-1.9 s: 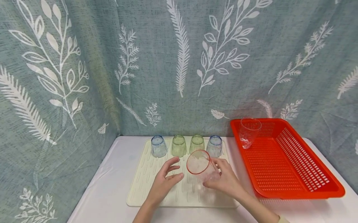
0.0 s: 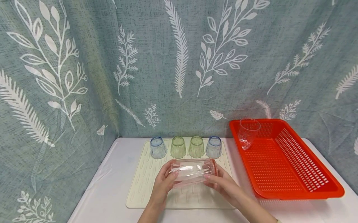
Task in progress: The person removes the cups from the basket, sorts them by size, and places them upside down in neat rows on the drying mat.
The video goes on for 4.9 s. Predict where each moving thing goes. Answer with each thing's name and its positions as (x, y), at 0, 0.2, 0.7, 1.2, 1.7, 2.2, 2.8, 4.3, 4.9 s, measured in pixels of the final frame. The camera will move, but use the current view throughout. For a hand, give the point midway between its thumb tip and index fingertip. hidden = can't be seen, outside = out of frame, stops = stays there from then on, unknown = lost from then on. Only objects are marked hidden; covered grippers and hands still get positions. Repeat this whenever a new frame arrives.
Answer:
tall pink transparent cup: (194, 172) (193, 172) (190, 173) (188, 167) (180, 164) (165, 163) (157, 165) (155, 167) (155, 167)
left hand: (169, 163) (169, 164) (163, 165) (136, 170) (132, 173) stops
right hand: (198, 166) (197, 166) (194, 166) (192, 158) (180, 154) (161, 153) (149, 156) (162, 150) (191, 139)

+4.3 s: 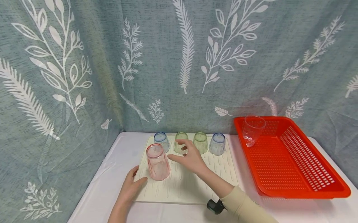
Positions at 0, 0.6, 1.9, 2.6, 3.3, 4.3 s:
tall clear colorless cup: (252, 131) (252, 131) (252, 131) (253, 131) (253, 132) (258, 125)
right hand: (166, 146) (195, 136) (253, 115) (250, 129) (245, 133) (248, 125)

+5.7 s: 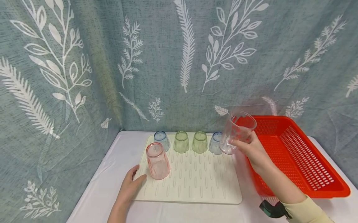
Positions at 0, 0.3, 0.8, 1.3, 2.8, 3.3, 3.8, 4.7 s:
tall clear colorless cup: (236, 132) (226, 144) (218, 157) (215, 164) (201, 177) (205, 172) (200, 166) (198, 166)
right hand: (225, 133) (217, 145) (210, 158) (207, 163) (198, 174) (202, 165) (208, 159) (205, 160)

